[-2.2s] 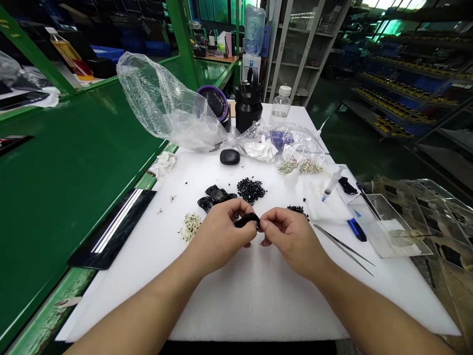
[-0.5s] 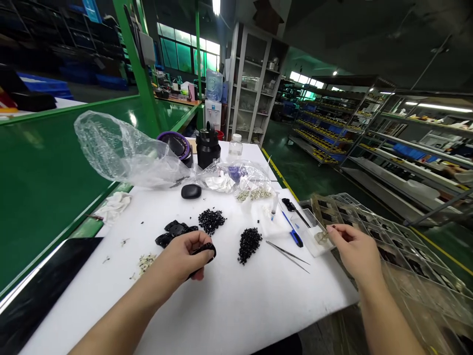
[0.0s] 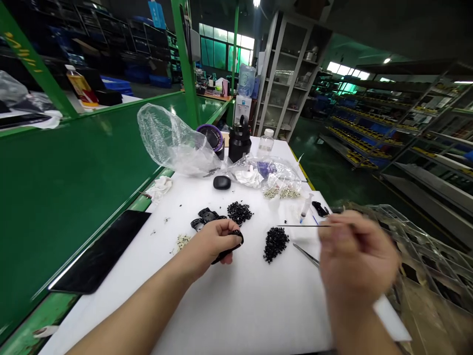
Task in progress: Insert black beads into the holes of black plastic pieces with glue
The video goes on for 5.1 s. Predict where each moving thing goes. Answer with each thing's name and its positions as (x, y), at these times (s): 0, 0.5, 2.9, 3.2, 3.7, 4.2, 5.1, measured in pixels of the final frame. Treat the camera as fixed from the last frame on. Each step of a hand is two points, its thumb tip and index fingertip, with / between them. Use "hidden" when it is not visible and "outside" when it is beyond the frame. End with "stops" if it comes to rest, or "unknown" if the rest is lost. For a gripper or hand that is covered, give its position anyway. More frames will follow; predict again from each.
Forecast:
black plastic piece with holes: (230, 244) (232, 242) (234, 249) (236, 251) (239, 253) (244, 260) (245, 262)
thin metal glue applicator rod: (312, 226) (265, 250) (367, 249) stops
left hand: (244, 239)/(238, 240) (243, 239)/(238, 239) (239, 251)/(243, 243) (244, 251)/(244, 246) (247, 254)/(247, 250) (252, 266)/(256, 261) (253, 270)/(251, 268)
right hand: (336, 233)/(340, 233) (274, 255)/(271, 248) unknown

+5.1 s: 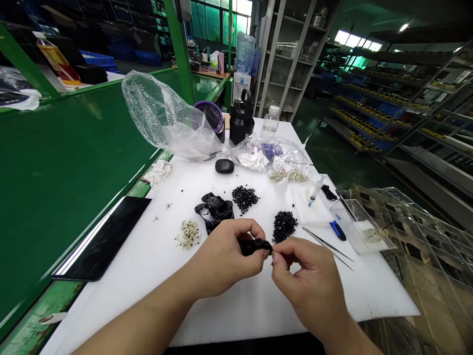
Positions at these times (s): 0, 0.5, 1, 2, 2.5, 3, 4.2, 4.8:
black plastic piece with holes: (255, 247) (242, 244) (227, 274) (250, 222) (249, 226) (248, 227) (250, 227) (252, 228)
left hand: (265, 255)/(262, 253) (251, 263)/(253, 243) (231, 283)/(240, 268) (264, 232)/(260, 216) (260, 234)/(260, 217) (257, 235)/(259, 219) (255, 234)/(262, 218) (257, 234)/(265, 220)
right hand: (278, 259)/(272, 265) (296, 233)/(288, 236) (265, 199)/(259, 201) (275, 208)/(271, 210) (274, 213)/(268, 209) (270, 215)/(268, 215) (269, 215)/(260, 212) (265, 219)/(258, 217)

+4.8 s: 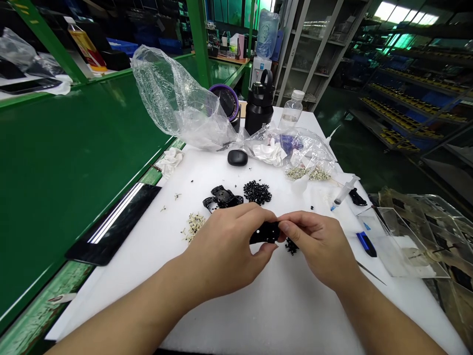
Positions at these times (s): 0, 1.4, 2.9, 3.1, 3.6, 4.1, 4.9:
left hand: (270, 241)/(280, 224) (269, 231)/(279, 221) (269, 228)/(270, 229) (267, 227)/(268, 228) (270, 232)/(271, 232) (275, 228)/(272, 228) (271, 224)/(276, 230)
right hand: (280, 223)/(271, 219) (280, 216)/(273, 218) (274, 231)/(272, 229) (276, 227)/(271, 228) (276, 230)/(277, 233) stops

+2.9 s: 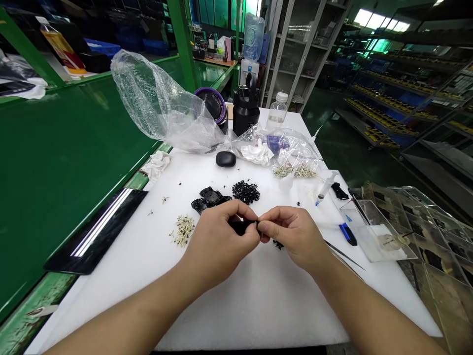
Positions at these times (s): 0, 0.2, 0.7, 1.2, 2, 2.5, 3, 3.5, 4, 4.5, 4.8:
black plastic piece with holes: (243, 227) (244, 226) (248, 229) (249, 228) (253, 232) (251, 230) (249, 228) stops
right hand: (258, 228)/(257, 225) (260, 223)/(256, 225) (261, 226)/(262, 229) (263, 225)/(263, 229) (263, 226)/(262, 229) (262, 226)/(262, 230) (261, 227)/(261, 231) (262, 225)/(260, 230) (264, 228)/(264, 231) stops

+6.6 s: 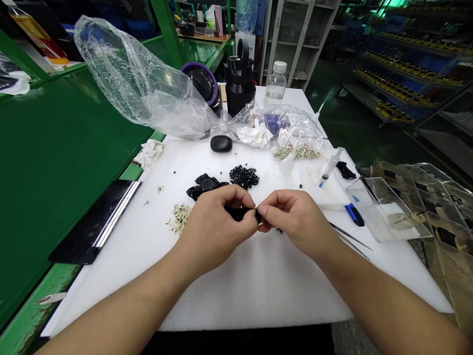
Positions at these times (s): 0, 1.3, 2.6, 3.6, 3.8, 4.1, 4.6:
black plastic piece with holes: (242, 214) (250, 217) (223, 196) (231, 198) (229, 197) (230, 196) (239, 208)
small black bead: hidden hidden (252, 226) (249, 220) (249, 220) (249, 219) (251, 204)
left hand: (253, 213)/(251, 212) (251, 213)/(258, 212) (225, 193)/(232, 187) (228, 196)/(236, 190) (226, 195)/(234, 191) (227, 194)/(234, 188) (237, 205)/(246, 200)
right hand: (258, 209)/(259, 217) (265, 212)/(261, 217) (260, 224)/(258, 229) (256, 217)/(252, 217) (261, 218)/(255, 219) (257, 217)/(254, 221) (260, 203)/(259, 207)

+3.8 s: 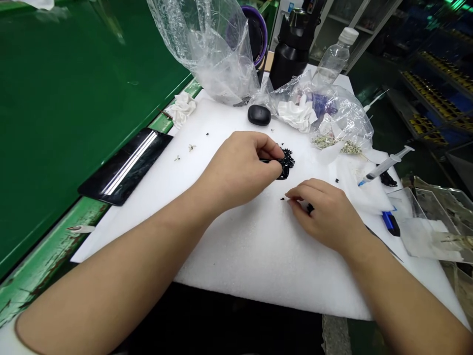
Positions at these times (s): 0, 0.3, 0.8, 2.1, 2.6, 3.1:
black plastic piece with holes: (276, 169) (276, 169) (284, 183) (290, 196) (292, 202) (291, 206)
small black bead: (282, 199) (281, 198) (299, 182) hidden hidden hidden
left hand: (275, 166)/(282, 163) (274, 165)/(281, 161) (283, 180)/(292, 176) (291, 194)/(300, 197) (293, 194)/(300, 196) (296, 195)/(295, 196)
right hand: (295, 200)/(287, 199) (289, 198)/(285, 202) (307, 184)/(306, 187) (298, 197)/(304, 191) (300, 195)/(304, 192) (297, 197)/(301, 192)

